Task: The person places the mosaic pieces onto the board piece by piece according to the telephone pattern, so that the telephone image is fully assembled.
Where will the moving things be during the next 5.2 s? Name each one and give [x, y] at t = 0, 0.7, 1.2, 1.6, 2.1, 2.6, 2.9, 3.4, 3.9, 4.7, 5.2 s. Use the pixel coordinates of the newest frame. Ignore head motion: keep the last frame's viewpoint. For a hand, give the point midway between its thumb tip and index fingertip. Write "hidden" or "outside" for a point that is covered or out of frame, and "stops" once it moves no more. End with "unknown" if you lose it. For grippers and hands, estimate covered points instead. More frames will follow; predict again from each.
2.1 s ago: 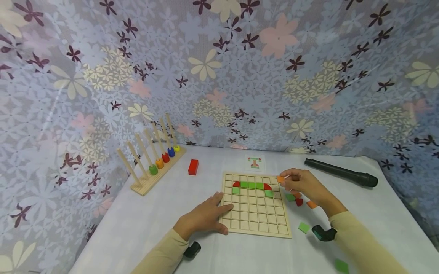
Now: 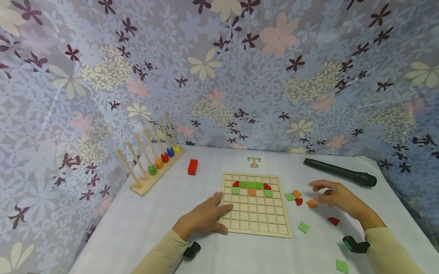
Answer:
orange square tile: [311, 203] [310, 204] [314, 199] [305, 189] [283, 182] [257, 192] [253, 198] stops
right hand: [314, 190] [315, 203] [319, 199] [310, 189] [288, 181] [265, 191] [260, 197] [273, 186] [303, 189] [301, 192] [305, 188]

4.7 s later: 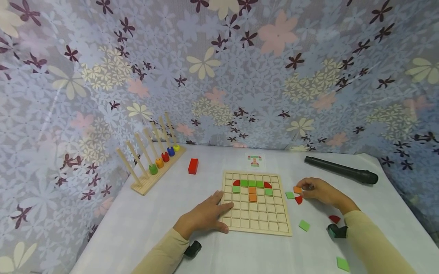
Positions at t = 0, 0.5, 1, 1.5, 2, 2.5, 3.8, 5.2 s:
orange square tile: [298, 190] [302, 187] [303, 182] [285, 177] [260, 190] [253, 206] stops
right hand: [302, 190] [306, 187] [307, 181] [291, 176] [267, 189] [259, 205] [308, 186] [302, 200]

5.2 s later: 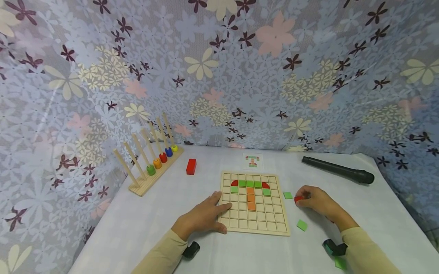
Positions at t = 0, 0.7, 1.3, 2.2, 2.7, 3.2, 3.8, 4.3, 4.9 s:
red quarter-circle tile: [298, 199] [302, 195] [305, 191] [301, 184] [296, 184] [281, 186] [261, 204] stops
right hand: [300, 200] [301, 190] [300, 192] [300, 183] [297, 183] [283, 186] [263, 205] [264, 207] [267, 204]

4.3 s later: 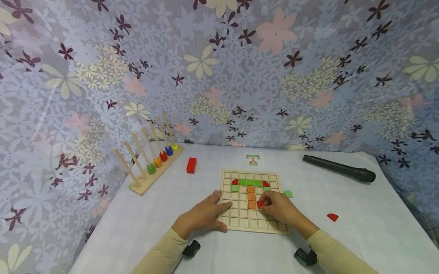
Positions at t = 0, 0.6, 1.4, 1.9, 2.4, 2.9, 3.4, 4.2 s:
red quarter-circle tile: [333, 217] [333, 217] [333, 217] [333, 216] [333, 215] [339, 209] [333, 200] [275, 182]
right hand: [264, 206] [268, 203] [342, 208] [334, 214] [337, 217] [343, 208] [335, 198] [279, 181]

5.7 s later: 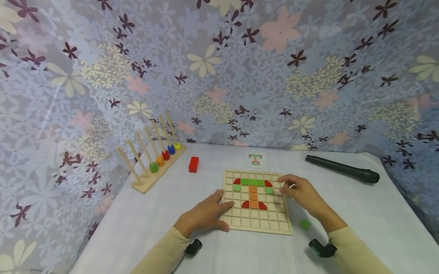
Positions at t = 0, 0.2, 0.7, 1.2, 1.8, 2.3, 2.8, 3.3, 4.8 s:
green square tile: [343, 263] [343, 263] [343, 263] [340, 253] [336, 242] [338, 241] [336, 227] [314, 203] [263, 215]
right hand: [282, 185] [306, 190] [326, 219] unknown

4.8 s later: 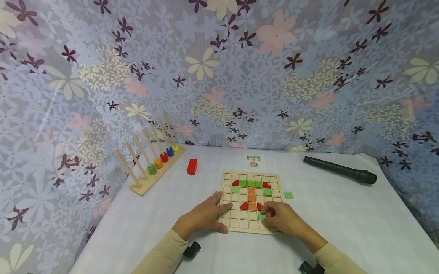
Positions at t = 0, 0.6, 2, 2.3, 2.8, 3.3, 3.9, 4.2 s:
green square tile: [289, 196] [289, 196] [291, 194] [295, 187] [295, 180] [279, 183] [256, 206] [253, 214]
right hand: [268, 216] [301, 183] [295, 193] [299, 184] [299, 179] [284, 183] [261, 205] [260, 214]

